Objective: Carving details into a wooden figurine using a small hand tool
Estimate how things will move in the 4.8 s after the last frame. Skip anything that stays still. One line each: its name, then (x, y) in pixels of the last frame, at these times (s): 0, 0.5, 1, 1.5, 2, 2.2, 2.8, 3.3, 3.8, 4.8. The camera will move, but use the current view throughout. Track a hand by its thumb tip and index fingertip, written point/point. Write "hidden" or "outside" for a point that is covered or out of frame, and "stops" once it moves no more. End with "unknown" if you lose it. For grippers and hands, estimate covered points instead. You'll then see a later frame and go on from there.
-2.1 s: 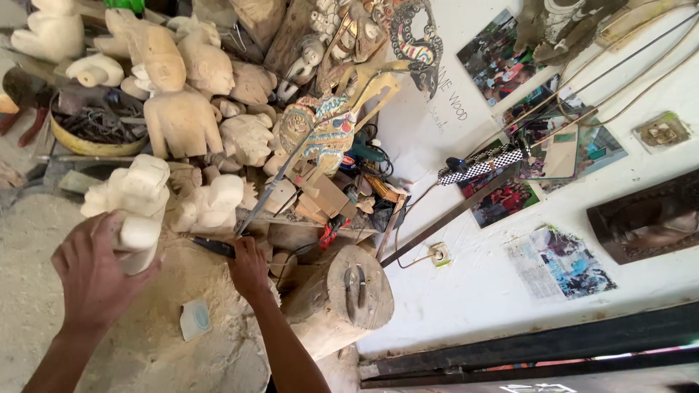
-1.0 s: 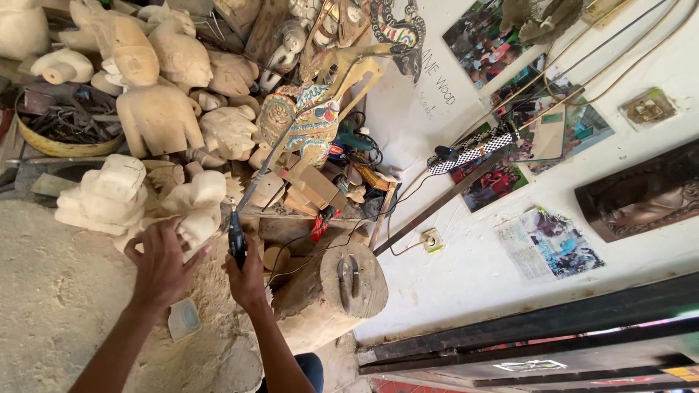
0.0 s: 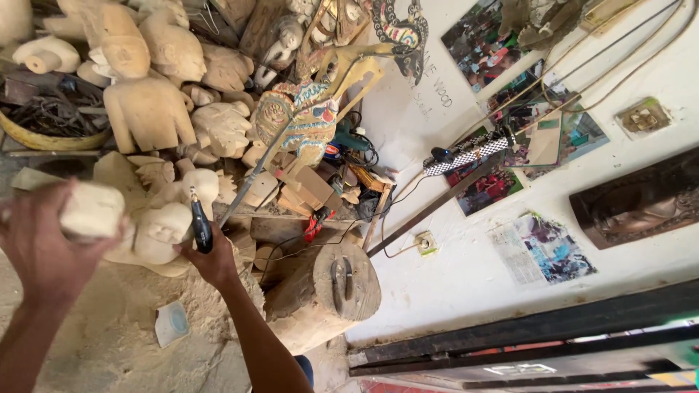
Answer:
black corded rotary carving tool: (201, 226) (202, 249) (213, 272) (196, 283) (190, 285) (188, 285) (187, 290) (197, 276) (206, 268) (203, 255)
pale wooden figurine with blocky, line-marked head: (85, 213) (129, 271) (148, 270) (148, 268) (151, 268) (152, 269) (153, 267) stops
left hand: (121, 213)/(69, 182) (165, 284)/(116, 242) (170, 282)/(142, 236) (169, 284)/(136, 243) (177, 283)/(140, 249) (174, 279)/(139, 247) (178, 285)/(138, 246) (172, 289)/(143, 238) (179, 293)/(148, 232) (171, 289)/(146, 238)
right hand: (176, 248)/(194, 228) (203, 274)/(214, 237) (207, 288)/(220, 256) (189, 294)/(197, 277) (185, 296)/(190, 270) (184, 296)/(188, 273) (181, 300)/(184, 278) (194, 285)/(192, 266) (203, 275)/(200, 257) (204, 260)/(197, 243)

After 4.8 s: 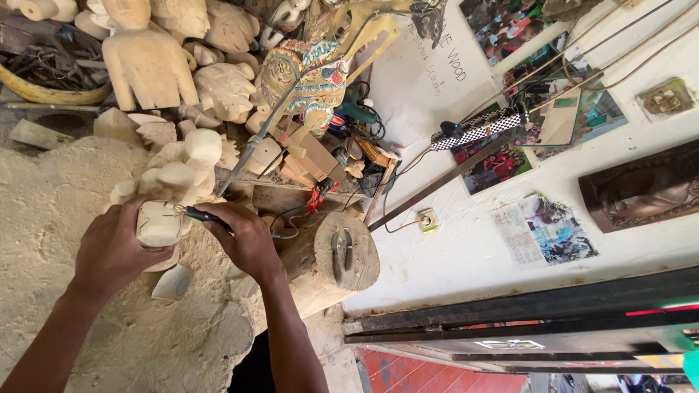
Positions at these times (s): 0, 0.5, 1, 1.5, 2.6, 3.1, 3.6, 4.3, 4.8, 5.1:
black corded rotary carving tool: (204, 217) (203, 223) (205, 236) (203, 246) (203, 250) (198, 253) (193, 256) (188, 256) (190, 253) (204, 242)
right hand: (205, 223)/(198, 205) (208, 229)/(199, 208) (202, 240)/(196, 225) (202, 251)/(202, 233) (200, 254)/(198, 235) (195, 255)/(196, 239) (189, 260)/(187, 240) (183, 259)/(181, 240) (186, 259)/(185, 239) (203, 250)/(205, 235)

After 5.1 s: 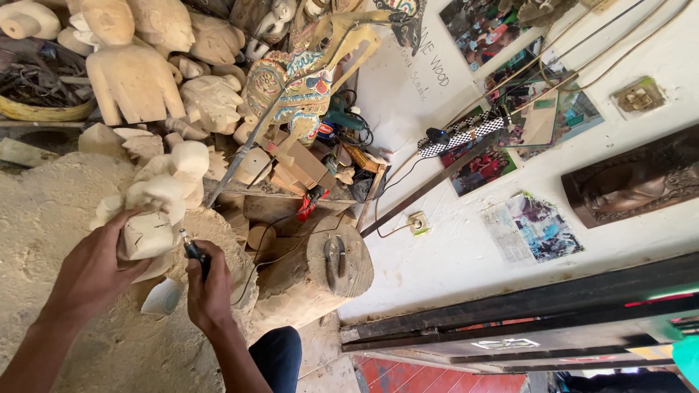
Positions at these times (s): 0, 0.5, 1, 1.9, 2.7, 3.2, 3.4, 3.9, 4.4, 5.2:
black corded rotary carving tool: (194, 252) (193, 260) (193, 261) (197, 261) (193, 259) (191, 263) (190, 263) (183, 270) (192, 264) (193, 262)
right hand: (194, 260)/(195, 245) (189, 265)/(191, 253) (191, 264)/(194, 251) (193, 265)/(195, 251) (189, 260)/(191, 249) (188, 265)/(189, 256) (186, 265)/(187, 257) (180, 270)/(177, 264) (188, 265)/(186, 257) (188, 263)/(187, 246)

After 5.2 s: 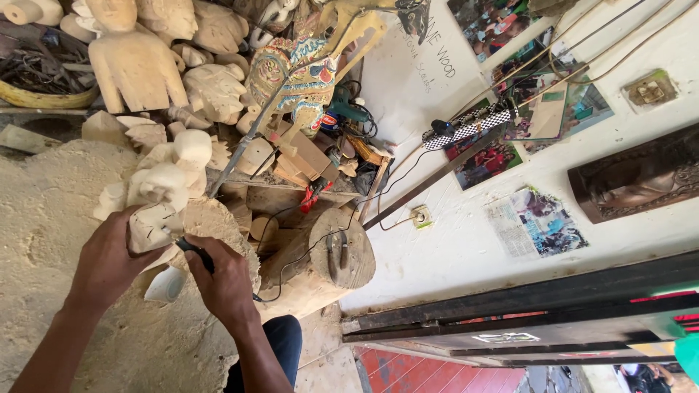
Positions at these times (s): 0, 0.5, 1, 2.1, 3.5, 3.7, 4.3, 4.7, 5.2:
left hand: (170, 248)/(145, 205) (165, 258)/(148, 198) (161, 257)/(147, 191) (161, 260)/(173, 204) (152, 258)/(175, 198) (148, 258)/(175, 198) (155, 258)/(178, 199) stops

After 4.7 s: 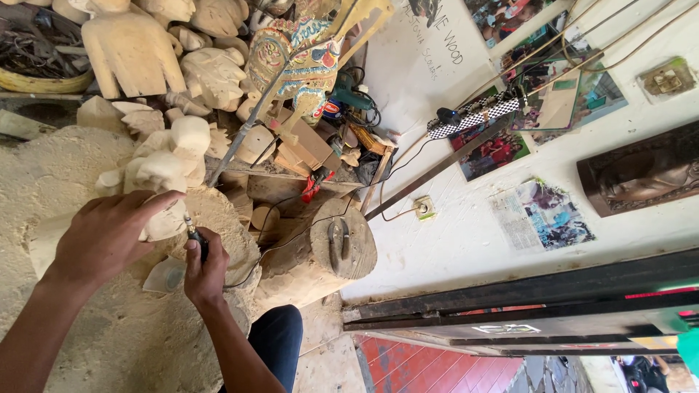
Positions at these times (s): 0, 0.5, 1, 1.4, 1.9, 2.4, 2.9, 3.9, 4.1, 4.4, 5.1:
left hand: (152, 252)/(175, 193) (153, 253)/(172, 191) (152, 249)/(172, 191) (156, 249)/(172, 191) (150, 250)/(172, 189) (154, 243)/(172, 185) (152, 241)/(169, 179) (150, 243)/(170, 184) (152, 243)/(170, 182) stops
right hand: (191, 241)/(192, 232) (191, 238)/(191, 230) (191, 240)/(193, 229) (190, 242)/(190, 233) (190, 242)/(191, 232) (195, 227)/(197, 218) stops

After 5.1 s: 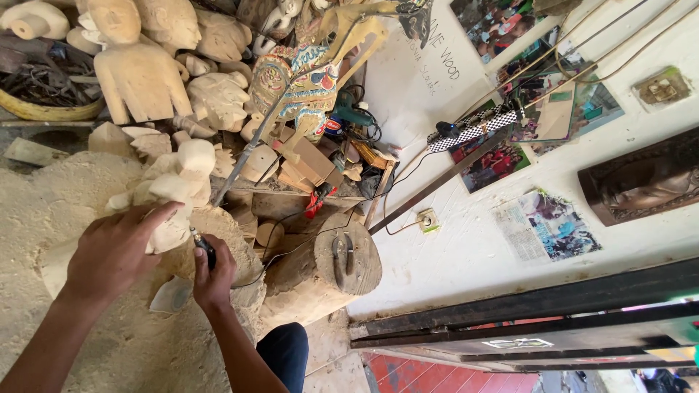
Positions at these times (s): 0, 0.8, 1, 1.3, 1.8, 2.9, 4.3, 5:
black corded rotary carving tool: (203, 247) (204, 243) (204, 244) (204, 246) (205, 247) (211, 248) (204, 217) (206, 217)
pale wooden figurine with blocky, line-marked head: (166, 233) (165, 233) (166, 235) (165, 234) (169, 233) (152, 241) (150, 252) (150, 252)
pale wooden figurine with rounded head: (163, 190) (163, 190) (163, 190) (163, 190) (163, 190) (163, 190) (160, 199) (140, 192)
left hand: (156, 259)/(173, 199) (155, 262)/(177, 202) (155, 264)/(178, 204) (153, 263)/(178, 205) (160, 260)/(182, 200) (155, 265)/(151, 211) (159, 223)/(158, 185) (144, 207)/(130, 173)
right hand: (199, 248)/(199, 237) (199, 243)/(200, 232) (200, 245)/(199, 235) (200, 246)/(199, 236) (201, 247)/(199, 236) (204, 246)/(208, 241) (194, 216)/(201, 212) (198, 220)/(203, 213)

